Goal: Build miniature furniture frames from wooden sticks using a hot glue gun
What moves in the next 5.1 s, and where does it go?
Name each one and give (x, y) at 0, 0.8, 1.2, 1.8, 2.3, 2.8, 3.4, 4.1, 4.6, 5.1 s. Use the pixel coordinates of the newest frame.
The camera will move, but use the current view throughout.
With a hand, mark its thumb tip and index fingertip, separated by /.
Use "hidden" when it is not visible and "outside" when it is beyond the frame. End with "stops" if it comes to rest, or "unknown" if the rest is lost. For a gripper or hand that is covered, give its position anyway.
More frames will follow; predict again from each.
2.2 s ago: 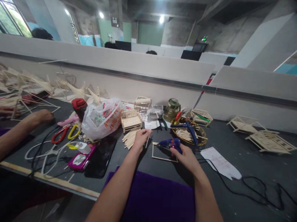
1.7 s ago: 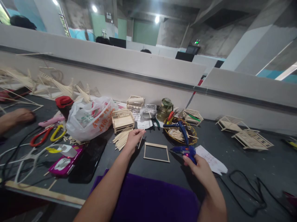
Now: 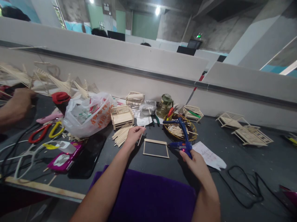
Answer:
blue hot glue gun: (182, 147) (185, 147) (187, 147) (184, 149) (210, 153) (204, 154) (208, 160) stops
thin wooden stick: (141, 138) (140, 138) (146, 129) (148, 131) (154, 140) (156, 144) (155, 142) (152, 142) (153, 142) (155, 143)
left hand: (147, 128)/(146, 131) (147, 128)/(146, 131) (147, 130)/(148, 131) (147, 133)/(149, 132) (154, 141)/(155, 141) (154, 144)/(155, 144) (153, 141)/(154, 139) (141, 140)/(144, 137) stops

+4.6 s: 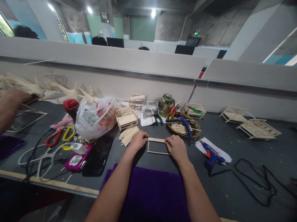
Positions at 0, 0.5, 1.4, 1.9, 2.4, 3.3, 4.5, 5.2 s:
right hand: (167, 142)/(166, 143) (175, 144)/(174, 147) (173, 144)/(173, 147) (172, 143)/(173, 146) (172, 143)/(172, 145) stops

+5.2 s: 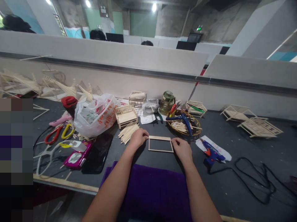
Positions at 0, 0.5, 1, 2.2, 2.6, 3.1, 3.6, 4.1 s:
rectangular wooden stick frame: (161, 144) (161, 144) (161, 144) (160, 140) (159, 138) (158, 138) (158, 139) (159, 141)
left hand: (147, 138)/(149, 136) (147, 138)/(149, 136) (146, 137)/(149, 136) (150, 134)/(149, 130) (151, 132)/(150, 128) (151, 131)/(149, 127) (149, 130)/(149, 128) (150, 132)/(149, 131)
right hand: (174, 141)/(171, 142) (174, 140)/(172, 142) (175, 140)/(172, 141) (174, 136)/(175, 132) (171, 137)/(172, 130) (172, 135)/(172, 131) (171, 136)/(171, 134) (171, 137)/(171, 134)

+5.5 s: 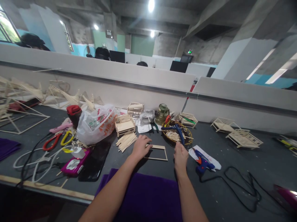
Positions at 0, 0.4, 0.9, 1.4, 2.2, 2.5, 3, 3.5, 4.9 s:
rectangular wooden stick frame: (155, 152) (156, 152) (152, 145) (153, 146) (154, 150) (155, 153) stops
left hand: (152, 145)/(153, 143) (153, 147)/(153, 147) (150, 141)/(150, 140) (151, 141)/(151, 140) (152, 144)/(152, 143) (153, 146)/(153, 145) (130, 140)/(130, 140) (132, 142)/(130, 143) (141, 148)/(143, 149)

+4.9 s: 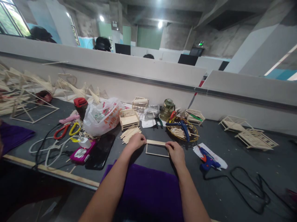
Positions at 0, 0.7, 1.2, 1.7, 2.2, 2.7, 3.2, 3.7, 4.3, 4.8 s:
left hand: (145, 142)/(146, 143) (145, 142)/(146, 143) (146, 141)/(146, 143) (148, 139)/(149, 139) (157, 143)/(157, 144) stops
right hand: (168, 145)/(166, 145) (171, 146)/(169, 147) (171, 146)/(169, 148) (173, 146)/(170, 148) (172, 146)/(170, 148) (173, 146)/(171, 147) (209, 156)/(216, 164) (206, 159)/(211, 168) (204, 160)/(204, 170) (207, 163)/(207, 172)

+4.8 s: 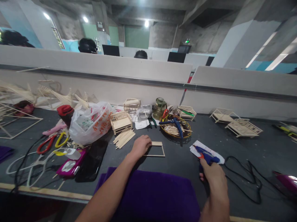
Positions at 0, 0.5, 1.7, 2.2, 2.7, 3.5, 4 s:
blue hot glue gun: (207, 157) (192, 154) hidden (178, 143) (180, 147) hidden hidden
right hand: (201, 158)/(203, 167) (188, 156)/(191, 162) unknown

